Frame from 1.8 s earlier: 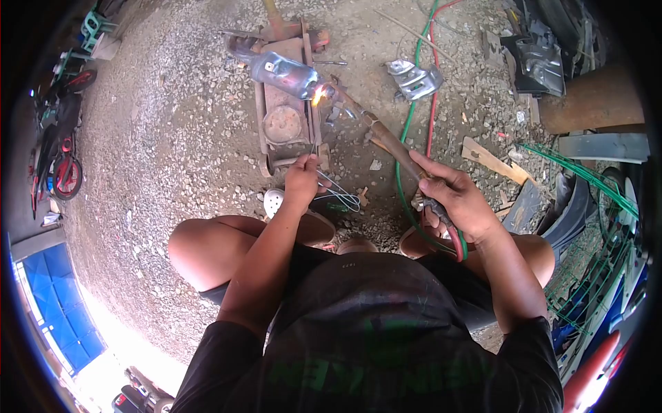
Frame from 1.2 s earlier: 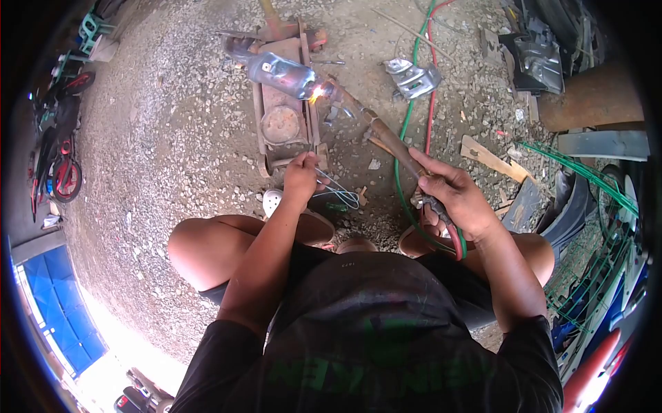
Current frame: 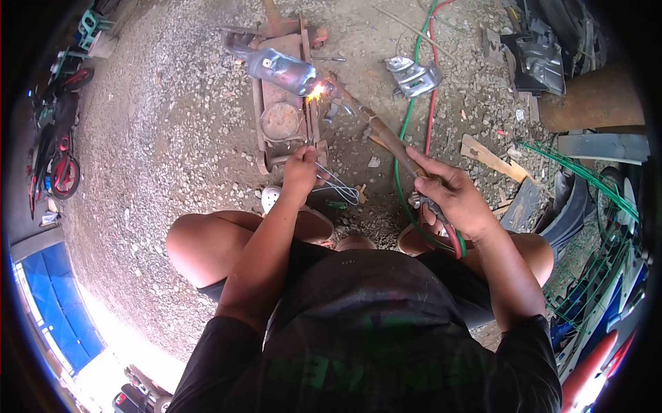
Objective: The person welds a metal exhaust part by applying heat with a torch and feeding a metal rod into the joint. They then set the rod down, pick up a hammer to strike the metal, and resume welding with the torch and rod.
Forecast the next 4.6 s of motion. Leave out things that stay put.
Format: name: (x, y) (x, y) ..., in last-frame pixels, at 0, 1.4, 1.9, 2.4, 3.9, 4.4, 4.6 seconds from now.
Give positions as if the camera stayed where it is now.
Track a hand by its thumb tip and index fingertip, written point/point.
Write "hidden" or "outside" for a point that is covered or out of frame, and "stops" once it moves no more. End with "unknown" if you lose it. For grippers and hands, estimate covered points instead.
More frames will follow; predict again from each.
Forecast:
left hand: (313, 147)/(321, 154) (306, 146)/(310, 155) (305, 148)/(309, 157) (304, 145)/(308, 157) (303, 143)/(306, 153) stops

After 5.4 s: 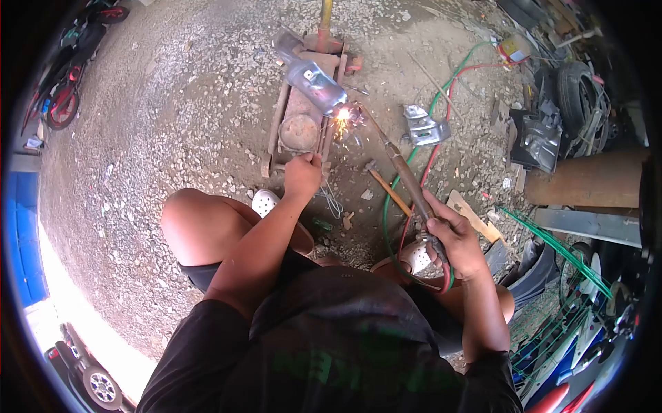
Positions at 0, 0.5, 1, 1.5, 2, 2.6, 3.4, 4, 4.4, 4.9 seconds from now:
gas welding torch: (408, 179) (483, 173) (471, 179) (401, 170) (392, 159) stops
bent metal filler rod: (327, 190) (324, 195) (322, 200) (323, 189) (319, 186) (318, 186) (316, 182) stops
left hand: (319, 155)/(318, 166) (352, 138)/(350, 145) (328, 157)/(329, 163) (321, 179)/(320, 174) (314, 177)/(317, 176) (313, 176)/(315, 177) (309, 171)/(311, 171) stops
right hand: (430, 222)/(425, 196) (492, 220)/(486, 184) (478, 232)/(475, 200) (427, 205)/(421, 180) (423, 198)/(418, 172) (419, 198)/(416, 173) stops

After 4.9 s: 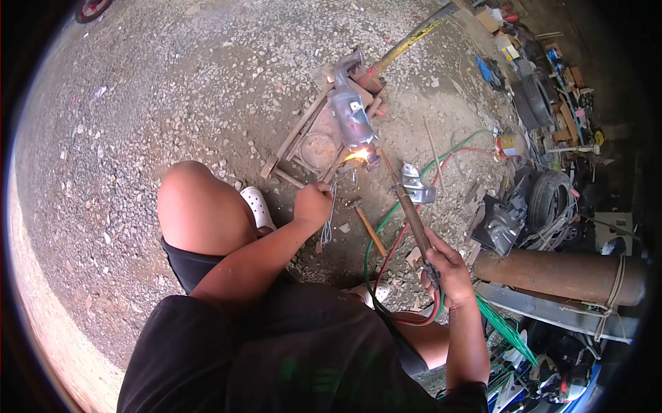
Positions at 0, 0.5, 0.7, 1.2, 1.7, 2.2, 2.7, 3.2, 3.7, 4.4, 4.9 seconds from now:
gas welding torch: (412, 217) (412, 217) (412, 218) (390, 228) (382, 237) (378, 234) (378, 233) (378, 233) (377, 233) (378, 234) (383, 236)
bent metal filler rod: (331, 203) (332, 203) (332, 204) (338, 234) (374, 262) (367, 260) stops
left hand: (329, 192)/(329, 192) (329, 192)/(329, 190) (329, 192)/(329, 190) (339, 209)/(336, 210) (391, 242)/(382, 241) (386, 244)/(378, 238) (386, 243)/(379, 239) (385, 242)/(380, 238) (386, 243)/(379, 239) (385, 243)/(380, 240) (390, 246)/(383, 243)

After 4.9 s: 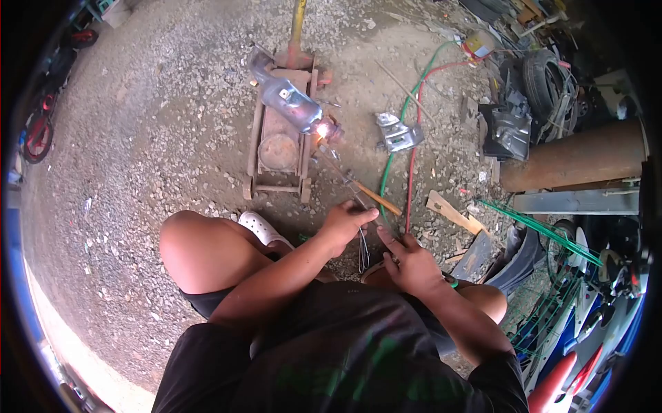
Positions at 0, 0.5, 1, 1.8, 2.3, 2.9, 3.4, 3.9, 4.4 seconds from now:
gas welding torch: (364, 205) (443, 158) (417, 153) (398, 173) (395, 175) stops
bent metal filler rod: (361, 236) (327, 226) (287, 182) (276, 147) (280, 150) (274, 153) (266, 157) (272, 154) (275, 149)
left hand: (376, 212)/(371, 212) (325, 240)/(327, 237) (297, 194)/(293, 188) (283, 134)/(285, 136) (291, 136)/(290, 141) (287, 151)/(285, 154) (279, 162)/(280, 167) (283, 160)/(284, 173) (286, 156)/(285, 169)
right hand: (389, 258)/(382, 230) (464, 205)/(460, 178) (442, 195)/(429, 175) (417, 214)/(408, 191) (412, 214)/(404, 193) stops

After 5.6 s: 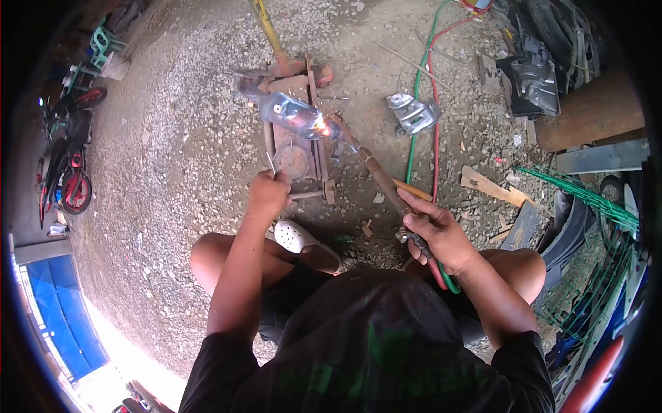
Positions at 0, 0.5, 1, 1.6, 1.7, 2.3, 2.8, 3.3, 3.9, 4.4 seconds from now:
gas welding torch: (384, 181) (385, 180) (385, 179) (385, 177) (385, 177) (385, 178) (385, 179) (386, 177) (440, 121) (401, 142)
bent metal filler rod: (273, 167) (273, 165) (275, 163) (276, 160) (276, 160) (277, 158) (279, 157) (279, 155) (288, 153) (283, 159)
left hand: (282, 171)/(286, 186) (284, 170)/(287, 183) (285, 168)/(287, 180) (286, 164)/(287, 178) (286, 164)/(287, 178) (286, 162)/(288, 175) (287, 163)/(288, 174) (288, 160)/(288, 171) (291, 161)/(286, 164) (287, 168)/(284, 174)
right hand: (404, 219)/(399, 193) (405, 218)/(400, 194) (405, 218)/(399, 193) (405, 214)/(401, 190) (406, 215)/(400, 191) (406, 215)/(400, 192) (406, 218)/(401, 193) (406, 215)/(401, 190) (472, 168)/(463, 142) (436, 181)/(429, 162)

